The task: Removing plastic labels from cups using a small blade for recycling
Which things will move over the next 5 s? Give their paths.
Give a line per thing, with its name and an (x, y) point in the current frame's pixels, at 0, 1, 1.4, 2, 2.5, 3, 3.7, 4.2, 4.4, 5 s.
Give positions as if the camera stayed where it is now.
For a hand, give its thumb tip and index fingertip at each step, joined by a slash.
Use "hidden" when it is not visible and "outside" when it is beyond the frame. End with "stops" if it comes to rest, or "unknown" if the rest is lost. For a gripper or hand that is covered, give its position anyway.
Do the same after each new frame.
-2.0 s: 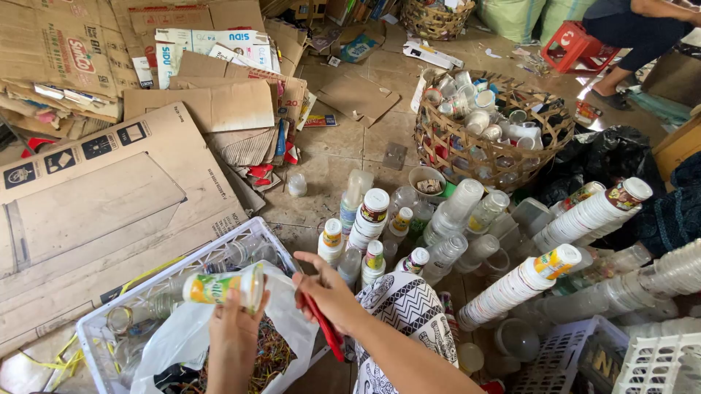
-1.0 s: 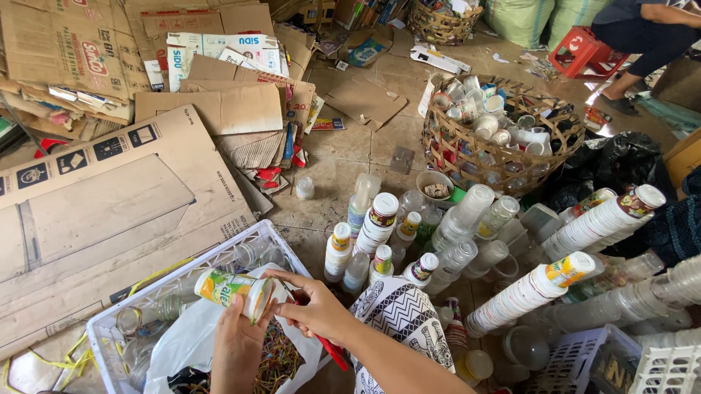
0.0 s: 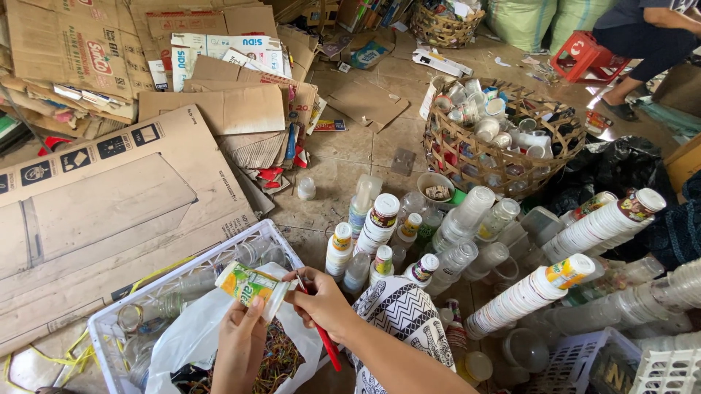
plastic cup with yellow-green label: (252, 288) (263, 293) (255, 304) (251, 301) (245, 299) (248, 300) (246, 313) (245, 317) (245, 317) (250, 309)
left hand: (257, 301)/(265, 295) (247, 304)/(260, 284) (251, 301)/(254, 287) (241, 298)/(257, 283) (213, 297)/(248, 278) (224, 300)/(250, 276) (216, 302)/(231, 279) (219, 299)/(235, 274) (216, 297)/(234, 274) (230, 299)/(235, 273)
right hand: (284, 294)/(283, 282) (285, 295)/(296, 293) (278, 319)/(288, 311) (282, 316)/(285, 306) (277, 315)/(282, 308) (285, 312)/(285, 306) (283, 315)/(282, 305) (277, 320)/(279, 310) (276, 320)/(280, 310) (285, 311)/(287, 299)

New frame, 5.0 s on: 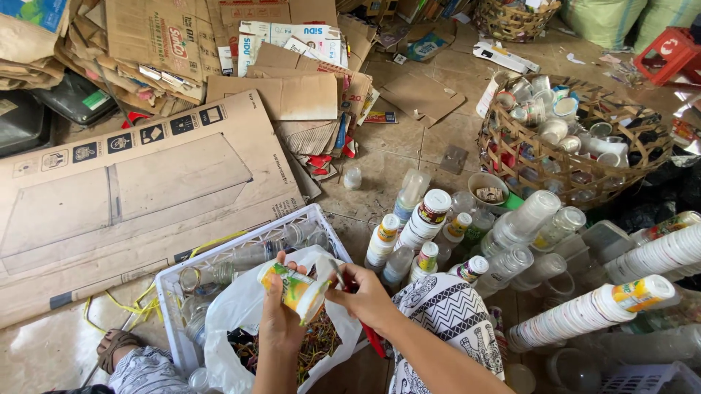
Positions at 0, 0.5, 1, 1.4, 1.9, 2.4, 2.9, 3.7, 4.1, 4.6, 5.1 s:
plastic cup with yellow-green label: (294, 289) (290, 282) (304, 281) (309, 281) (300, 282) (305, 283) (301, 284) (291, 282) (283, 282) (291, 280) (299, 281)
red utility knife: (359, 311) (354, 277) (353, 269) (355, 269) (347, 266) (347, 270) (344, 270) (341, 265) (336, 269) stops
left hand: (276, 277)/(281, 254) (284, 287)/(267, 262) (301, 292)/(281, 261) (306, 292)/(287, 264) (296, 286)/(278, 263) (301, 287)/(284, 264) (292, 287)/(282, 269) (286, 284)/(274, 264) (276, 277)/(269, 264) (286, 279)/(278, 263) (292, 278)/(287, 262)
right hand: (327, 296)/(329, 284) (373, 252)/(368, 252) (359, 260)/(353, 263) (362, 254)/(352, 265) (352, 256)/(345, 266) (352, 256)/(342, 267) (347, 260)/(337, 269) (351, 257)/(353, 264) (349, 257)/(351, 268) (347, 258)/(355, 267) (343, 260)/(335, 267)

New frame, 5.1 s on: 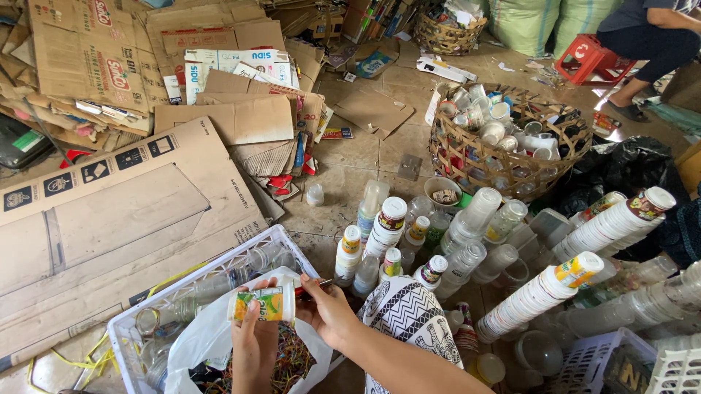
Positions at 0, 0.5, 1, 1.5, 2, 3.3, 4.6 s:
plastic cup with yellow-green label: (262, 304) (269, 304) (268, 305) (235, 310) (231, 323) (259, 323) (254, 323)
red utility knife: (303, 290) (313, 288) (313, 287) (299, 287) (332, 331) (325, 338) (324, 320)
left hand: (254, 302)/(248, 287) (260, 307)/(252, 288) (259, 305)/(249, 290) (220, 308)/(222, 306) (204, 313)/(215, 306) (224, 307)/(244, 301) (222, 307)/(238, 302)
right hand: (305, 278)/(298, 286) (306, 277)/(297, 286) (306, 276)/(294, 285) (316, 269)/(317, 278) (302, 298)/(304, 302) (292, 315)/(294, 309) (289, 310)/(294, 308)

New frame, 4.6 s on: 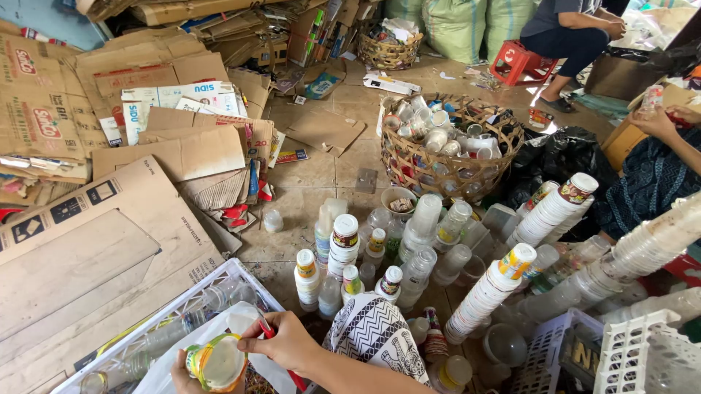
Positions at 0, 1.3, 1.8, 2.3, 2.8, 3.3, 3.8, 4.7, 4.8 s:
plastic cup with yellow-green label: (217, 363) (231, 353) (240, 366) (260, 384) (254, 382) (250, 369) (255, 351) (250, 370) (232, 374)
red utility knife: (280, 351) (302, 335) (279, 343) (260, 350) (257, 355) (266, 342) (280, 326) (286, 346) (299, 345)
left hand: (179, 353)/(197, 344) (236, 378)/(228, 347) (226, 374)/(218, 368) (238, 389)/outside (239, 389)/(232, 391) (238, 380)/(237, 369) (225, 372)/(232, 351) outside/(236, 344) (244, 392)/(219, 345)
right hand: (241, 348)/(248, 344) (270, 334)/(274, 335) (252, 357)/(257, 352) (247, 360)/(249, 359) (245, 361)/(244, 354) (253, 346)/(247, 340) (260, 331)/(261, 328) (261, 328)/(266, 317) (286, 320)/(284, 306)

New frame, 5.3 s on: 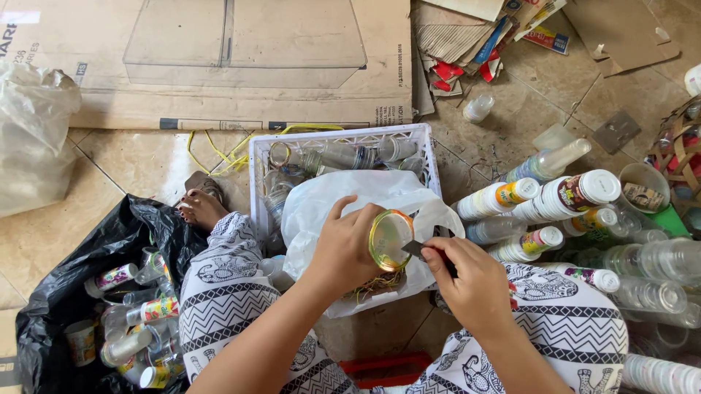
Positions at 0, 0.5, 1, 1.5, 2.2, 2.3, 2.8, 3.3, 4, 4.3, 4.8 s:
plastic cup with yellow-green label: (390, 240) (388, 232) (363, 226) (364, 226) (373, 217) (380, 226) (392, 244) (390, 246) (386, 242) (386, 238) (384, 236)
red utility knife: (444, 260) (448, 261) (440, 263) (438, 269) (442, 244) (437, 249) (462, 270) (457, 276) (455, 274) (449, 274) (456, 271)
left hand: (388, 251)/(383, 218) (397, 245)/(385, 204) (372, 247)/(363, 205) (370, 244)/(362, 203) (389, 229)/(364, 191) (396, 242)/(377, 198) (400, 247)/(385, 220) (402, 249)/(387, 221) (392, 248)/(382, 216) (386, 235)/(380, 212) (390, 234)/(378, 208)
right hand: (425, 255)/(428, 248) (422, 242)/(424, 241) (410, 244)/(415, 242) (408, 245)/(409, 247) (450, 235)/(426, 233) (440, 237)/(421, 234) (435, 260)/(439, 245) (425, 262)/(429, 249) (424, 261)/(428, 246) (417, 261)/(421, 247) (425, 252)/(431, 240)

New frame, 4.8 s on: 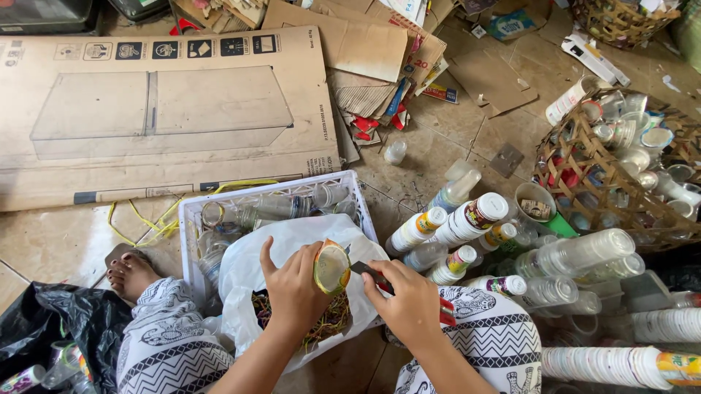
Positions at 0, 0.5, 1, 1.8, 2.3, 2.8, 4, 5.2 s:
red utility knife: (396, 289) (392, 284) (387, 285) (379, 290) (375, 288) (373, 289) (373, 283) (371, 279)
left hand: (336, 266)/(320, 243) (331, 263)/(322, 242) (327, 263)/(322, 242) (322, 256)/(313, 240) (328, 260)/(316, 239) (328, 251)/(311, 238) (340, 274)/(318, 237) (321, 257)/(305, 250)
right hand: (368, 276)/(371, 265) (364, 274)/(366, 264) (359, 276)/(359, 263) (354, 288)/(355, 272) (349, 287)/(351, 277) (347, 288)/(349, 276) (349, 288)/(353, 274) (349, 281)/(352, 278)

